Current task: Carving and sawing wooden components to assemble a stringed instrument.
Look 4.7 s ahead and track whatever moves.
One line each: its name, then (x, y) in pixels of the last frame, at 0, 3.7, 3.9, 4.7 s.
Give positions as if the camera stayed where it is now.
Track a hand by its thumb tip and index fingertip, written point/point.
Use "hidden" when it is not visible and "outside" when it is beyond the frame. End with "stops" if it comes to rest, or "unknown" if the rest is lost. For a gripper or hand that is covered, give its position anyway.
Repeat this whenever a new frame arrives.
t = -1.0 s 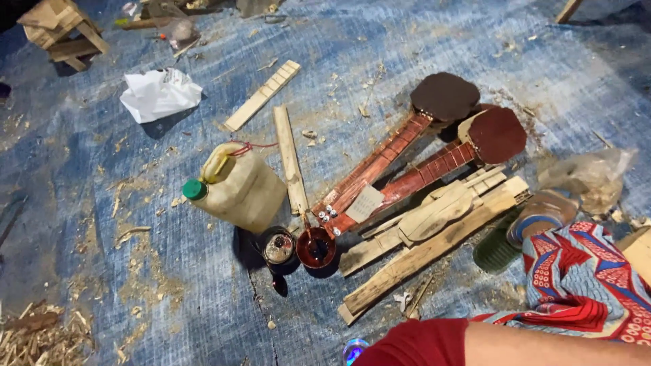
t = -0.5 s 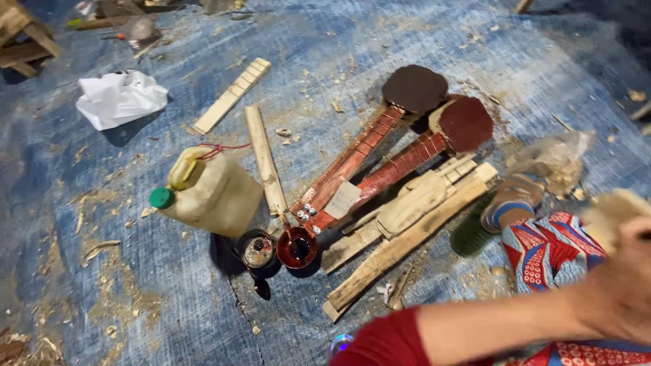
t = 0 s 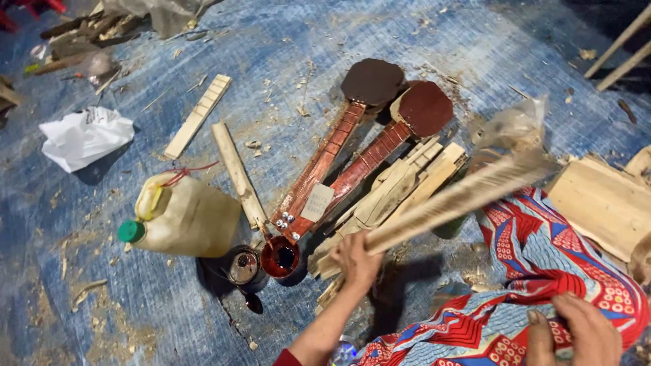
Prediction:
split bamboo piece: (448, 206) (346, 144) (364, 138) outside
left hand: (386, 253)/(372, 233) (401, 169)/(392, 170) (432, 183)/(399, 178) outside
right hand: (539, 309)/(560, 296) (573, 301)/(572, 284) (550, 302)/(554, 289) outside

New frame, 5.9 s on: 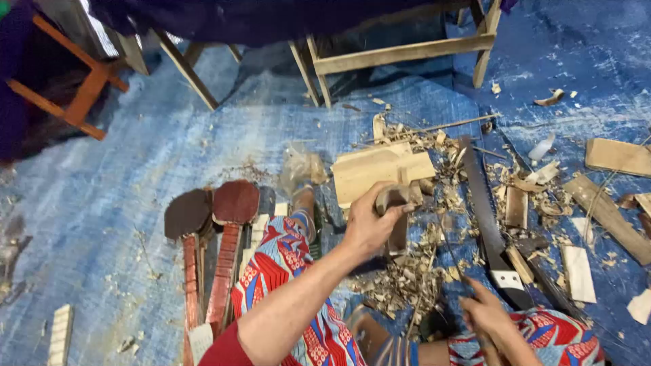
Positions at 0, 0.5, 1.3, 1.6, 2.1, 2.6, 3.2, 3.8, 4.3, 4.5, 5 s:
split bamboo piece: (397, 213) (419, 219) (427, 230) (415, 237) (401, 242) (406, 239) (418, 245) (424, 245) (427, 243) (430, 251) (428, 250)
hooked machete with wooden handle: (466, 287) (504, 265) (428, 253) (415, 258) (404, 264) (399, 279) (427, 281) (438, 279) (448, 279) (461, 286) (481, 293)
left hand: (401, 207)/(402, 188) (428, 224)/(433, 206) (429, 234)/(438, 209) (429, 235)/(428, 218) (412, 246)/(409, 217) (416, 238)/(420, 225) (434, 247)/(434, 234) (433, 255)/(426, 234) (432, 253)/(429, 235) (431, 253)/(433, 236) (401, 247)/(407, 220)
right hand: (464, 297)/(464, 279) (503, 295)/(493, 310) (448, 277)/(447, 216) (426, 284)/(432, 219) (411, 290)/(417, 226) (412, 287)/(421, 220) (429, 296)/(434, 230) (436, 289)/(439, 228) (441, 292)/(449, 227) (452, 310)/(459, 235) (455, 288)/(466, 231)

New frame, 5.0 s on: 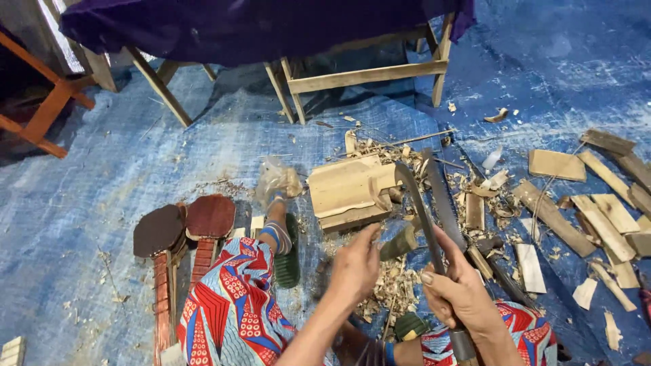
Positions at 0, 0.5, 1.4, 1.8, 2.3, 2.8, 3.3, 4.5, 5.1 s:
split bamboo piece: (399, 245) (396, 240) (389, 238) (385, 237) (392, 235) (397, 239) (391, 218) (403, 239) (398, 232)
hooked machete with wooden handle: (437, 262) (436, 280) (425, 266) (422, 283) (437, 291) (443, 289) (430, 269) (451, 267) (439, 274)
left hand: (376, 246)/(380, 222) (314, 194)/(312, 176) (357, 227)/(354, 202) (400, 252)/(389, 219) (353, 203)/(355, 188) (401, 273)/(396, 218) (379, 241)/(380, 216) (334, 196)/(335, 186) (317, 198)/(318, 187)
right hand: (423, 276)/(430, 227) (417, 298)/(439, 236) (410, 279)/(425, 230) (406, 295)/(399, 278) (423, 305)/(414, 291) (430, 311)/(421, 277) (411, 277)/(404, 251) (438, 286)/(447, 252) (443, 305)/(441, 268)

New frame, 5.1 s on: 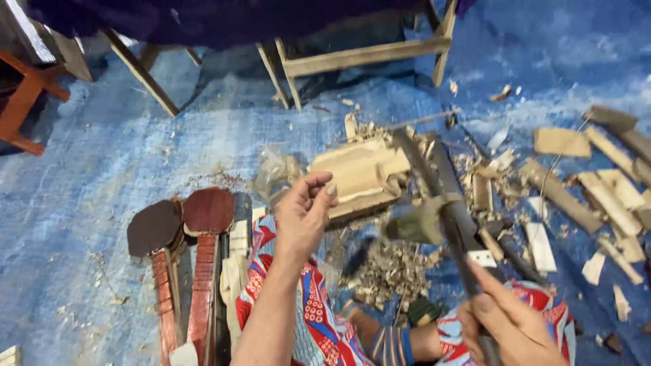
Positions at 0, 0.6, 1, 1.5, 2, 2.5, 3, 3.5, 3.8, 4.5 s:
split bamboo piece: (417, 224) (403, 218) (419, 233) (411, 219) (424, 227) (406, 223) (433, 219) (498, 205) (476, 223) (514, 200)
hooked machete with wooden handle: (464, 266) (436, 264) (445, 271) (441, 257) (456, 253) (434, 258) (459, 251) (498, 248) (483, 253) (524, 247)
left hand: (331, 192)/(330, 179) (316, 193)/(316, 182) (310, 194)/(308, 183) (327, 191)/(325, 182) (328, 197)/(325, 184) (332, 194)/(329, 184) (325, 200)/(323, 186) (332, 203)/(330, 190) (328, 205)/(324, 190) (333, 207)/(330, 191)
right hand: (471, 299)/(464, 260) (440, 275)/(436, 249) (460, 287)/(451, 264) (448, 275)/(443, 251) (459, 266)/(451, 273) (439, 279)/(437, 263) (453, 269)/(460, 274) (493, 285)/(497, 291) (505, 281)/(490, 291) (515, 278)/(504, 271)

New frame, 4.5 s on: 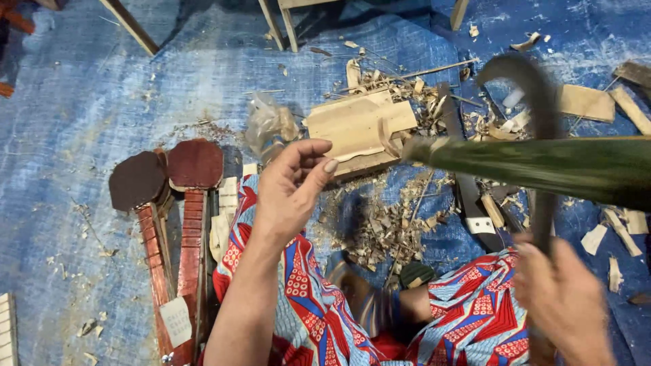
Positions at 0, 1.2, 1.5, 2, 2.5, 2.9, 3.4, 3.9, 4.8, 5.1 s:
split bamboo piece: (539, 166) (467, 196) (471, 195) (505, 210) (477, 195) (532, 195) (462, 191) (486, 206) (499, 219) (462, 185)
hooked machete with wooden handle: (542, 219) (458, 245) (460, 245) (469, 243) (454, 245) (519, 233) (447, 249) (470, 239) (469, 247) (441, 247)
left hand: (332, 167)/(329, 148) (334, 174)/(330, 152) (330, 171)/(327, 152) (326, 176)/(322, 154) (327, 174)/(325, 155) (320, 181)/(316, 159) (319, 175)/(316, 155) (310, 178)/(305, 157) (307, 183)/(304, 164) (360, 194)/(350, 163)
right hand: (526, 251)/(515, 242) (453, 254)/(462, 262) (455, 255)/(460, 265) (476, 279)/(470, 268) (454, 261)/(450, 263) (512, 265)/(495, 266) (442, 262)/(445, 269) (459, 271)/(460, 267) (456, 264)/(462, 274) (436, 259)/(442, 260)

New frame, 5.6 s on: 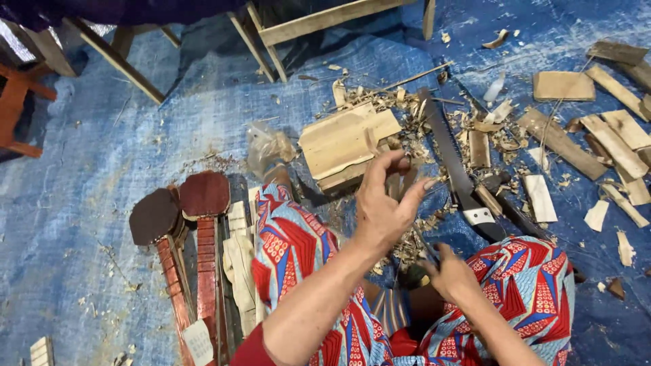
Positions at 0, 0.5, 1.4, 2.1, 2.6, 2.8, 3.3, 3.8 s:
split bamboo piece: (399, 181) (404, 178) (393, 160) (397, 161) (374, 152) (408, 142) (412, 169) (386, 177)
hooked machete with wooden handle: (429, 254) (441, 269) (441, 265) (445, 268) (437, 263) (458, 268) (435, 267) (433, 270)
left hand: (425, 185)/(399, 152) (417, 171)/(402, 169) (413, 150)/(399, 147) (419, 157)/(417, 155) (384, 144)/(378, 142) (425, 169)/(357, 101) (417, 193)/(377, 148) (395, 175)/(386, 163)
right hand: (424, 265)/(437, 251) (438, 295)/(442, 285) (438, 296)/(446, 286) (442, 305)/(455, 298) (435, 288)/(440, 285) (447, 294)/(459, 291) (437, 294)/(441, 292) (431, 305)/(436, 294)

